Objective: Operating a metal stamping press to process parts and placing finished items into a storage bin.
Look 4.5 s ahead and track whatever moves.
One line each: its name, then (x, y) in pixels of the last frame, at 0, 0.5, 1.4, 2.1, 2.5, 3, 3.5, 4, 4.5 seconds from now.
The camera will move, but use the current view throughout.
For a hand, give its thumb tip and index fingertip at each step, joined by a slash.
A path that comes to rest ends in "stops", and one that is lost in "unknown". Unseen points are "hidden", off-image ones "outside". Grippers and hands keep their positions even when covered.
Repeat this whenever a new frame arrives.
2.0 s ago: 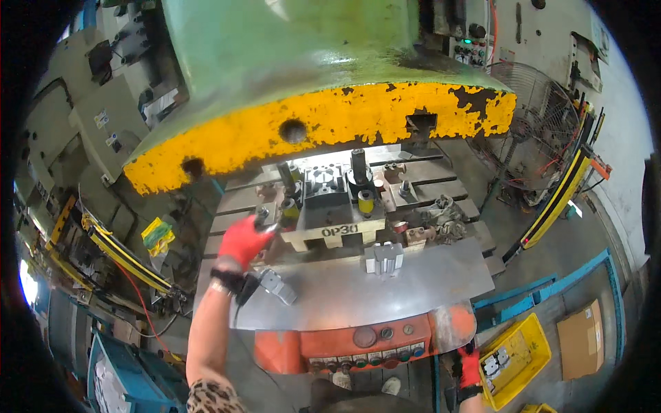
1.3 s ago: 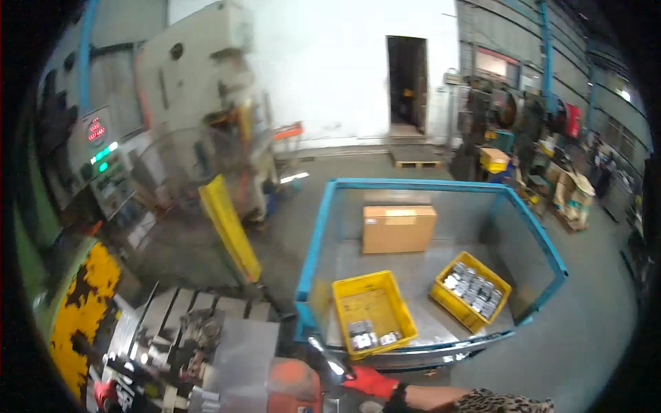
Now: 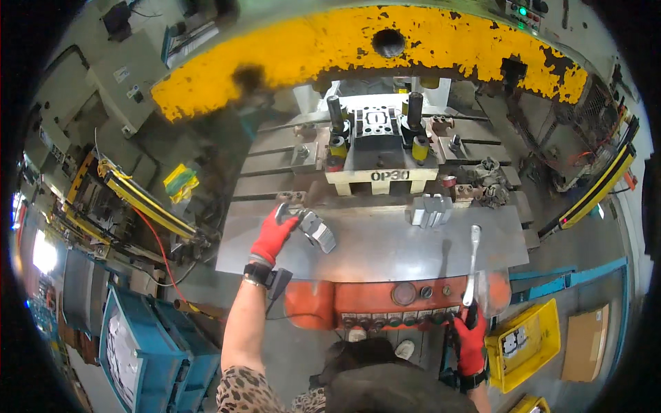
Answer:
red-handled metal tongs: (472, 277) (405, 251) (417, 249) stops
stack of stamped metal plates: (318, 233) (321, 233) (343, 266) (533, 341) (541, 338) (523, 332) (521, 328) (516, 322) (529, 324)
stamped metal plate: (292, 212) (309, 220) hidden hidden hidden hidden hidden hidden hidden
left hand: (297, 216)/(289, 203) (303, 221)/(313, 224) (331, 257)/(346, 242) (534, 336)/(534, 321) (545, 334)/(541, 324) (524, 329)/(523, 317) (523, 322)/(541, 298) (514, 321)/(522, 295) (513, 327)/(520, 302)
right hand: (454, 318)/(465, 296) (428, 277)/(425, 250) (346, 271)/(342, 255) (531, 345)/(530, 334) (540, 335)/(537, 328) (522, 327)/(518, 322) (521, 318)/(515, 321) (524, 322)/(520, 318) (534, 332)/(532, 329)

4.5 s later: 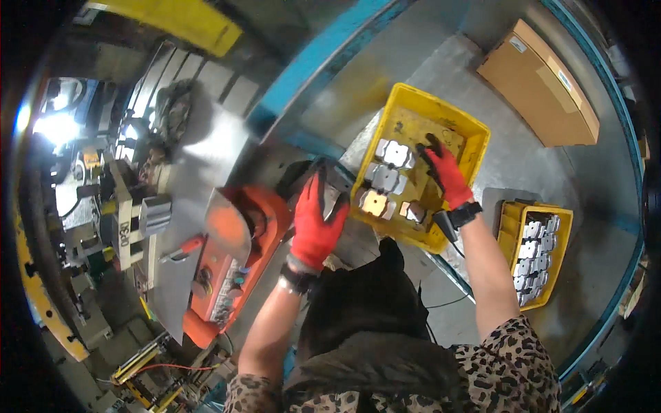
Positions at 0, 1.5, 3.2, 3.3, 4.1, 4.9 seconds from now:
left hand: (345, 203)/(321, 170) (231, 373)/(219, 364) (313, 377)/(307, 372) (312, 377)/(306, 372) (283, 363)/(275, 358) (234, 340)/(232, 334)
right hand: (424, 149)/(428, 139) (292, 269)/(274, 246) (378, 313)/(380, 299) (377, 313)/(379, 300) (361, 273)/(362, 258) (330, 227)/(330, 220)

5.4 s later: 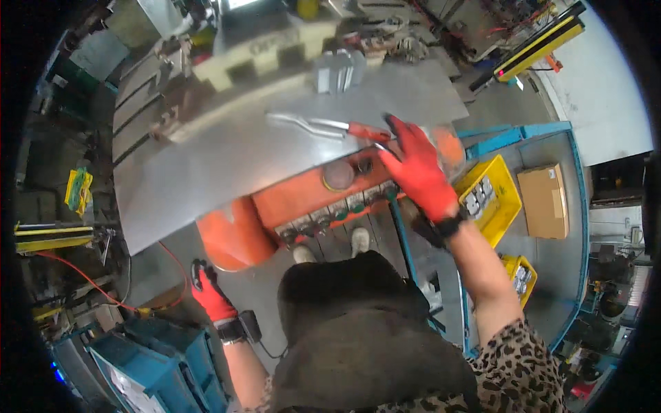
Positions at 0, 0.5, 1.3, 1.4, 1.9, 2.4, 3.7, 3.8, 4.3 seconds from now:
red-handled metal tongs: (330, 128) (320, 129) (319, 126) (318, 126) (309, 128) (376, 168) (304, 8) (283, 12) (273, 6)
stamped metal plate: hidden hidden hidden hidden hidden hidden outside (251, 2) outside
left hand: (201, 271)/(198, 261) (255, 300)/(247, 291) (270, 291)/(259, 282) (270, 294)/(258, 284) (268, 302)/(257, 292) (273, 292)/(258, 285) (203, 248)/(195, 238) (209, 258)/(200, 248) (215, 271)/(210, 264)
right hand: (387, 155)/(394, 123) (347, 137)/(344, 126) (342, 137)/(338, 128) (342, 135)/(336, 127) (342, 143)/(328, 141) (405, 202)/(386, 183) (321, 23)/(304, 32) (282, 7)/(278, 22) outside/(266, 25)

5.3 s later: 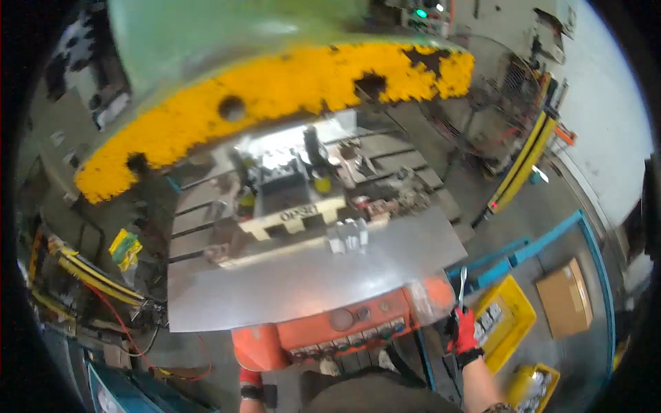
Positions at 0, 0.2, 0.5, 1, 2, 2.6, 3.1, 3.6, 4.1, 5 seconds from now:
red-handled metal tongs: (461, 303) hidden hidden hidden (465, 313) (386, 253) (373, 243) (322, 218) (304, 186) (292, 259)
stamped metal plate: (275, 160) (275, 160) (275, 160) (278, 159) (285, 156) (271, 216) (275, 249) (280, 278) stops
stamped metal plate: hidden hidden hidden hidden hidden hidden (331, 213) (279, 182) (276, 166) (239, 232)
left hand: (252, 343)/(255, 337) (256, 340)/(258, 335) (260, 339)/(262, 336) (262, 347)/(263, 345) (295, 153)/(273, 158) (284, 221)/(255, 207) (294, 278)/(264, 264) (263, 219)/(255, 209) (234, 288)/(221, 272) (222, 261)/(230, 248)
right hand: (455, 308)/(452, 307) (433, 301)/(432, 292) (430, 298)/(428, 286) (434, 301)/(431, 289) (454, 322)/(463, 311) (391, 269)/(385, 267) (380, 264)/(373, 257) (332, 243)/(328, 226) (302, 175)/(302, 185) (305, 282)/(295, 265)

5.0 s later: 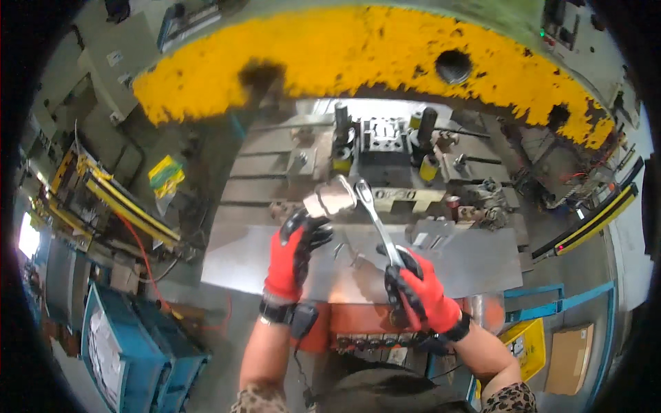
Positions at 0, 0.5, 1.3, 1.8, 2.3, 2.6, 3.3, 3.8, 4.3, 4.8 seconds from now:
red-handled metal tongs: (388, 246) (396, 301) (416, 321) (411, 297) (405, 294) (406, 302) (423, 181) (415, 169) (409, 161) (410, 160)
stamped metal plate: (330, 198) (323, 243) (261, 254) (307, 244) (340, 251) (356, 260) (390, 142) (388, 134) stops
left hand: (303, 227)/(313, 213) (306, 249)/(311, 243) (271, 272)/(281, 267) (287, 267)/(300, 268) (316, 264)/(320, 269) (329, 260)/(334, 266) (308, 275)/(319, 265) (266, 293)/(275, 283) (272, 292)/(282, 281) (268, 296)/(276, 287)
right hand: (398, 275)/(387, 253) (404, 349)/(397, 314) (416, 374)/(411, 352) (427, 363)/(425, 321) (427, 323)/(412, 313) (430, 325)/(410, 328) (435, 190)/(423, 205) (415, 171)/(414, 195) (411, 161)/(405, 174) (404, 172)/(403, 177)

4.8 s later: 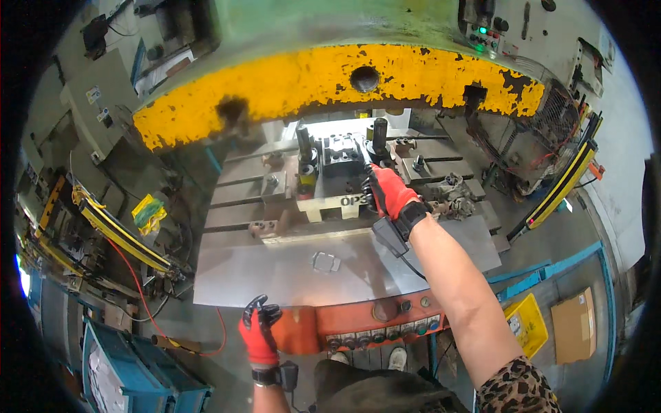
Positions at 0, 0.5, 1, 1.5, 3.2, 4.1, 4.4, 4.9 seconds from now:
red-handled metal tongs: (368, 167) (416, 213) (370, 154) (501, 292) hidden hidden (484, 321) (459, 279)
left hand: (256, 306)/(263, 298) (232, 317)/(235, 309) (254, 318)/(249, 307) (282, 330)/(285, 326) (307, 313)/(296, 303) (271, 237)/(255, 229) (346, 153)/(318, 147) (355, 134)/(332, 135)
right hand: (364, 178)/(364, 183) (414, 228)/(417, 229) (383, 166)/(386, 156) (486, 309)/(492, 300) (461, 304)/(456, 299) (472, 315)/(466, 313) (479, 336)/(478, 336) (462, 307)/(462, 292)

